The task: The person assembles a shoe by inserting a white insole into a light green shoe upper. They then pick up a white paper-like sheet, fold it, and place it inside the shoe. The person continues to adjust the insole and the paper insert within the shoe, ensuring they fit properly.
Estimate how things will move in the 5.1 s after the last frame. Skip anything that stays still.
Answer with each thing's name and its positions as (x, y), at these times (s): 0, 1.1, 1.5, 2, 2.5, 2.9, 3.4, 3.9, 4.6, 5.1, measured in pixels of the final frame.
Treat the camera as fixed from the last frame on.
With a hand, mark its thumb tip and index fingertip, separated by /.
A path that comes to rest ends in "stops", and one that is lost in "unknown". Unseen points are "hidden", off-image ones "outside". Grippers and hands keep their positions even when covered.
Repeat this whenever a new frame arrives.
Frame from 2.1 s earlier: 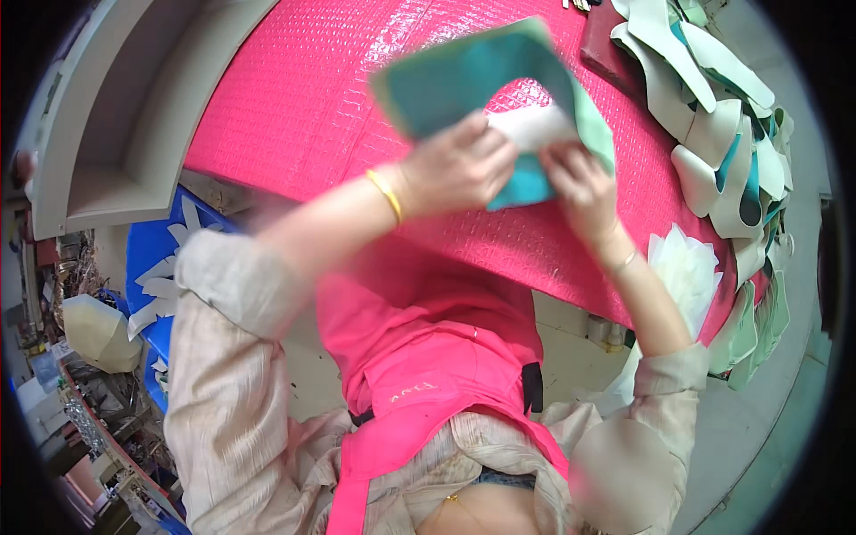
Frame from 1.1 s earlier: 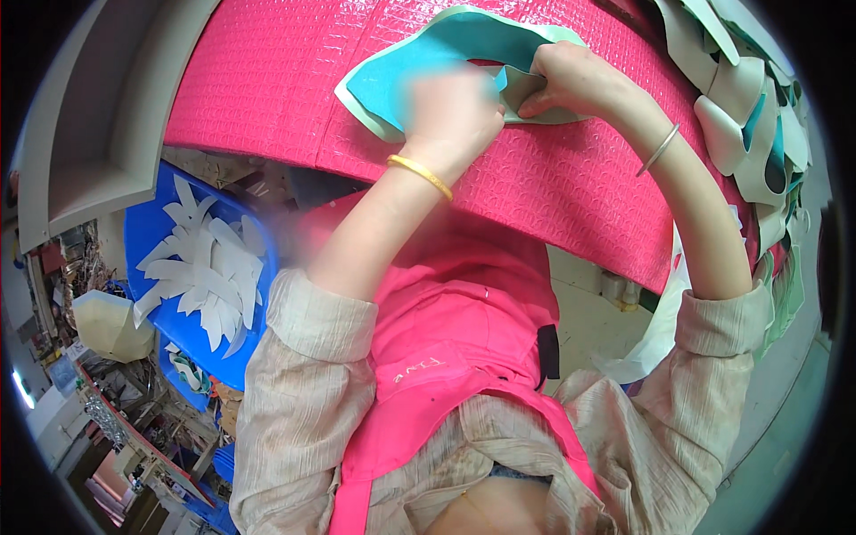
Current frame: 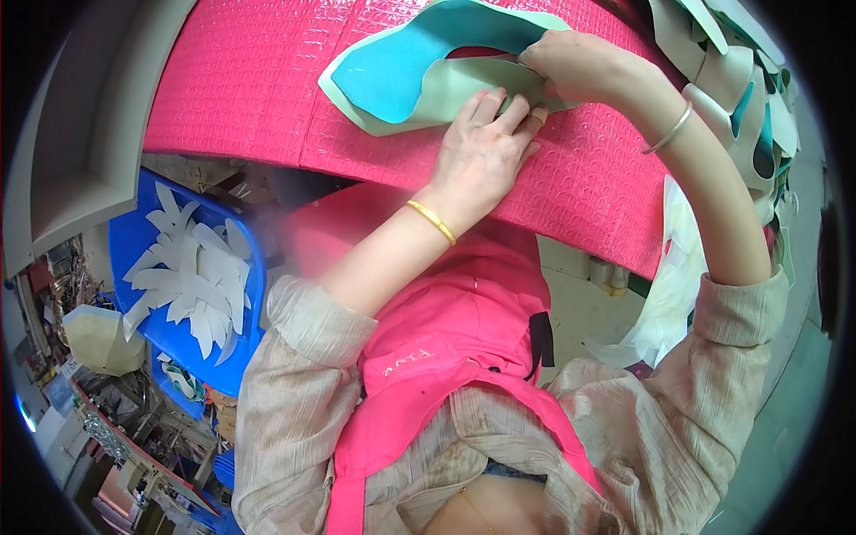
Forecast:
light green shoe upper with teal lining: (448, 70) (619, 43) (607, 70) (673, 95) (576, 61) (555, 53) (552, 57) (571, 54) (506, 68) (502, 70)
left hand: (532, 145)/(543, 112) (560, 120)/(556, 118) (573, 132)/(581, 111) (589, 129)/(595, 114) (483, 151)/(480, 144) (486, 152)/(484, 145) (486, 146)/(498, 134) (508, 148)/(514, 133) (432, 168)/(433, 165) (432, 167)/(436, 156)
right hand: (554, 90)/(542, 75) (612, 89)/(592, 67) (592, 77)/(573, 55) (635, 99)/(623, 76) (563, 111)/(551, 88) (528, 101)/(520, 72) (519, 101)/(519, 81) (562, 104)/(547, 76) (508, 133)/(487, 98) (474, 119)/(473, 100)

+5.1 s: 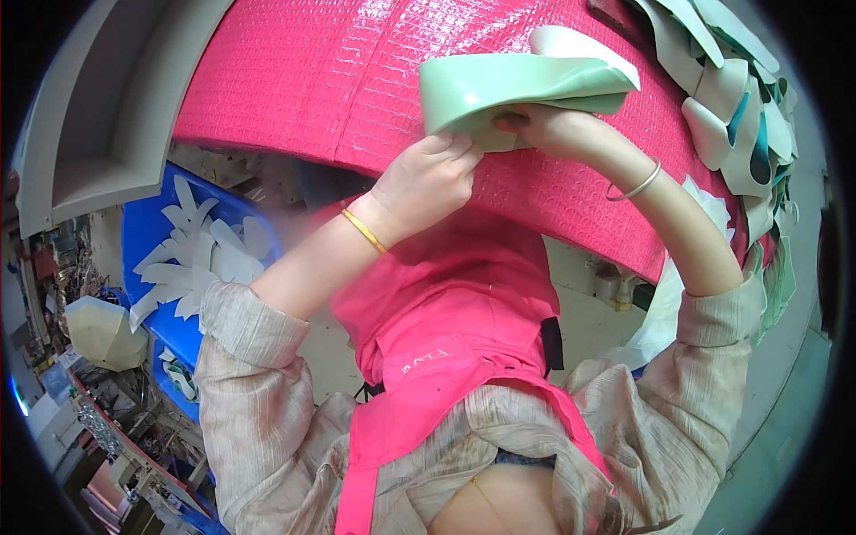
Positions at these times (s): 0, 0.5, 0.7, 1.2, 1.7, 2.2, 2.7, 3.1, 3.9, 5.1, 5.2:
light green shoe upper with teal lining: (522, 86) (513, 82) (527, 80) (535, 84) (508, 90) (525, 82) (530, 81) (535, 82) (548, 118) (524, 104) (527, 112)
left hand: (457, 170)/(462, 160) (469, 179)/(487, 147) (480, 177)/(503, 144) (473, 184)/(484, 162) (488, 193)/(493, 149) (518, 179)/(522, 137) (530, 169)/(531, 131) (535, 166)/(539, 129) (445, 179)/(447, 149) (538, 211)/(546, 171) (534, 213)/(544, 163)
right hand: (496, 128)/(495, 112) (507, 130)/(508, 114) (512, 125)/(509, 114) (540, 129)/(522, 96) (507, 113)/(496, 103) (529, 93)/(525, 82) (541, 105)/(529, 88) (543, 104)/(528, 82) (501, 177)/(484, 129) (612, 217)/(615, 214) (611, 225)/(615, 221)

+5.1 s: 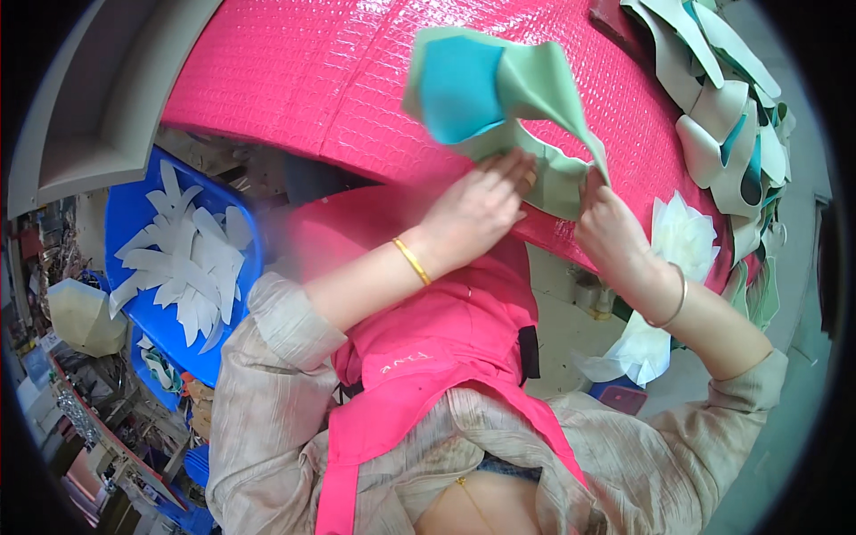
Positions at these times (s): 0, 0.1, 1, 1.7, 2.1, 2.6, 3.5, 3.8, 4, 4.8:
light green shoe upper with teal lining: (515, 110) (518, 118) (533, 110) (617, 99) (636, 185) (630, 180) (476, 102) (476, 114) (495, 125) (490, 141)
left hand: (521, 218)/(532, 178) (517, 219)/(531, 170) (554, 229)/(574, 188) (554, 219)/(558, 203) (534, 235)/(531, 221) (537, 247)/(527, 234) (417, 165)/(443, 139) (410, 82)/(388, 28) (497, 64)/(472, 41) (461, 41)/(447, 48)
right hand: (596, 228)/(599, 225) (594, 236)/(599, 232) (596, 240)/(600, 227) (601, 232)/(596, 200) (578, 247)/(572, 203) (572, 227)/(576, 178) (514, 111)/(521, 135) (499, 103)/(509, 82) (529, 105)/(528, 96) (526, 147)/(519, 116)

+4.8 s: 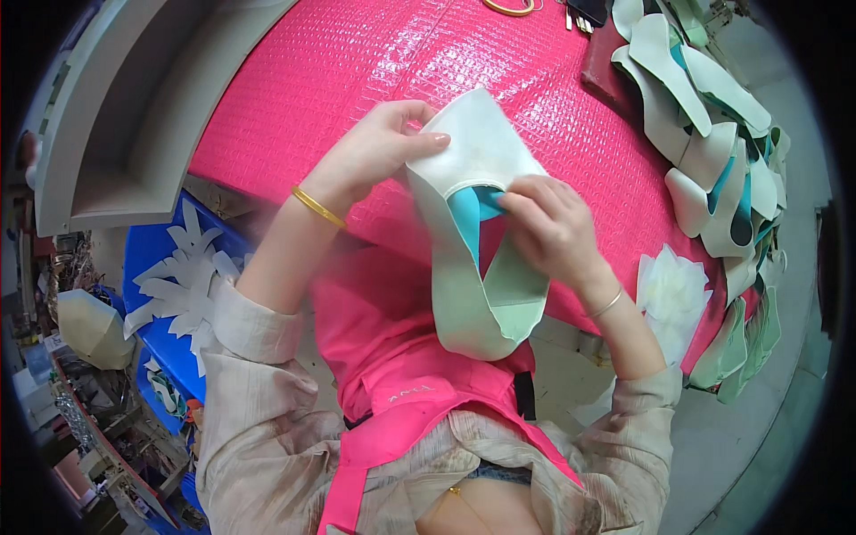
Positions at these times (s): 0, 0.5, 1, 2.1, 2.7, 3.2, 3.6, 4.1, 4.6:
light green shoe upper with teal lining: (481, 221) (508, 230) (489, 229) (512, 245) (502, 251) (500, 250) (498, 254) (487, 248) (489, 241)
left hand: (456, 131)/(445, 134) (454, 145)/(457, 139) (466, 264)/(452, 218) (481, 312)/(482, 302) (475, 260)/(481, 184) (477, 301)/(477, 262) (449, 281)/(450, 254) (443, 204)/(440, 205) (456, 198)/(449, 189)
right hand: (515, 222)/(508, 195) (575, 207)/(567, 194) (532, 198)/(511, 185) (563, 193)/(567, 179) (527, 243)/(530, 237) (472, 226)/(465, 211) (469, 228)/(456, 215) (504, 265)/(502, 259) (491, 243)/(489, 236)

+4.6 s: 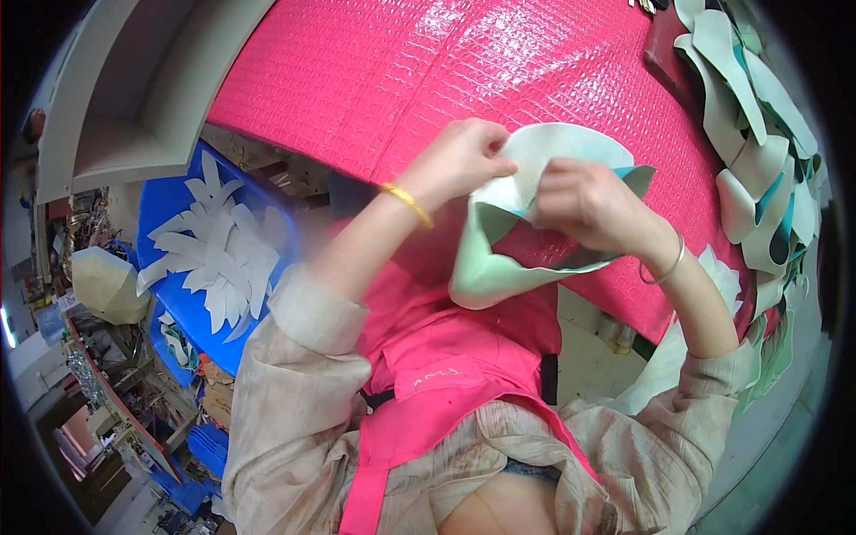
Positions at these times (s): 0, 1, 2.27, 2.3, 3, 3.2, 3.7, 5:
light green shoe upper with teal lining: (542, 214) (525, 206) (535, 193) (534, 194) (548, 224) (546, 228) (559, 224) (602, 212)
left hand: (509, 163)/(501, 152) (503, 240)/(503, 191) (527, 204)/(524, 161) (529, 202)/(525, 159) (514, 252)/(518, 212) (517, 249)/(522, 208) (535, 226)/(543, 189) (615, 308)/(612, 287)
right hand: (545, 217)/(545, 209) (500, 165)/(492, 145) (536, 135)/(542, 116) (536, 133)/(542, 115) (537, 180)/(528, 161) (541, 178)/(532, 157) (549, 161)/(552, 143) (602, 180)/(595, 160)

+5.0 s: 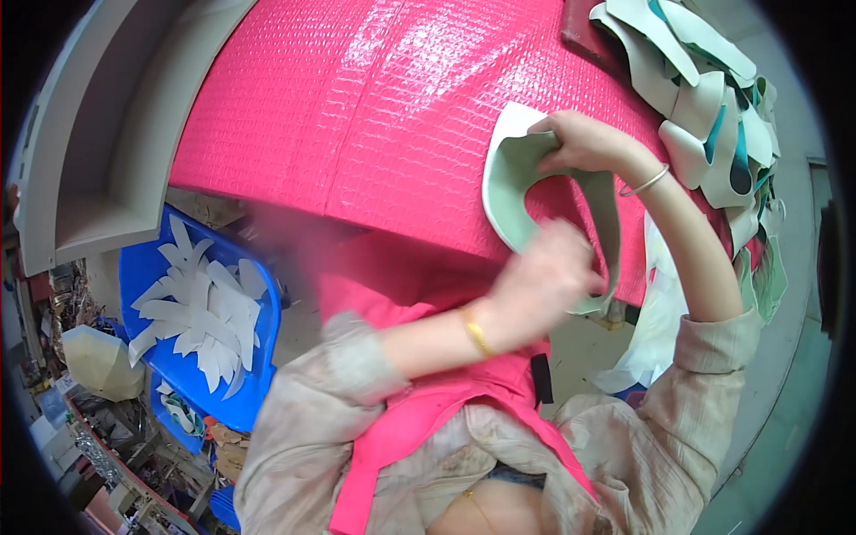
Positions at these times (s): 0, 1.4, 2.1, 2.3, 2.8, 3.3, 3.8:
light green shoe upper with teal lining: (548, 194) (552, 200) (574, 211) (559, 220) (553, 222) (545, 213) (550, 208)
left hand: (583, 280)/(574, 260) (543, 200)/(542, 187) (618, 145)/(629, 127) (604, 179)/(599, 174) (587, 160)/(582, 153) (522, 225)/(529, 190) (533, 214)/(544, 182)
right hand: (541, 164)/(531, 147) (567, 146)/(562, 125) (598, 192)/(591, 181) (587, 227)/(581, 209) (568, 214)/(573, 193) (546, 161)/(565, 156) (558, 175)/(567, 155)

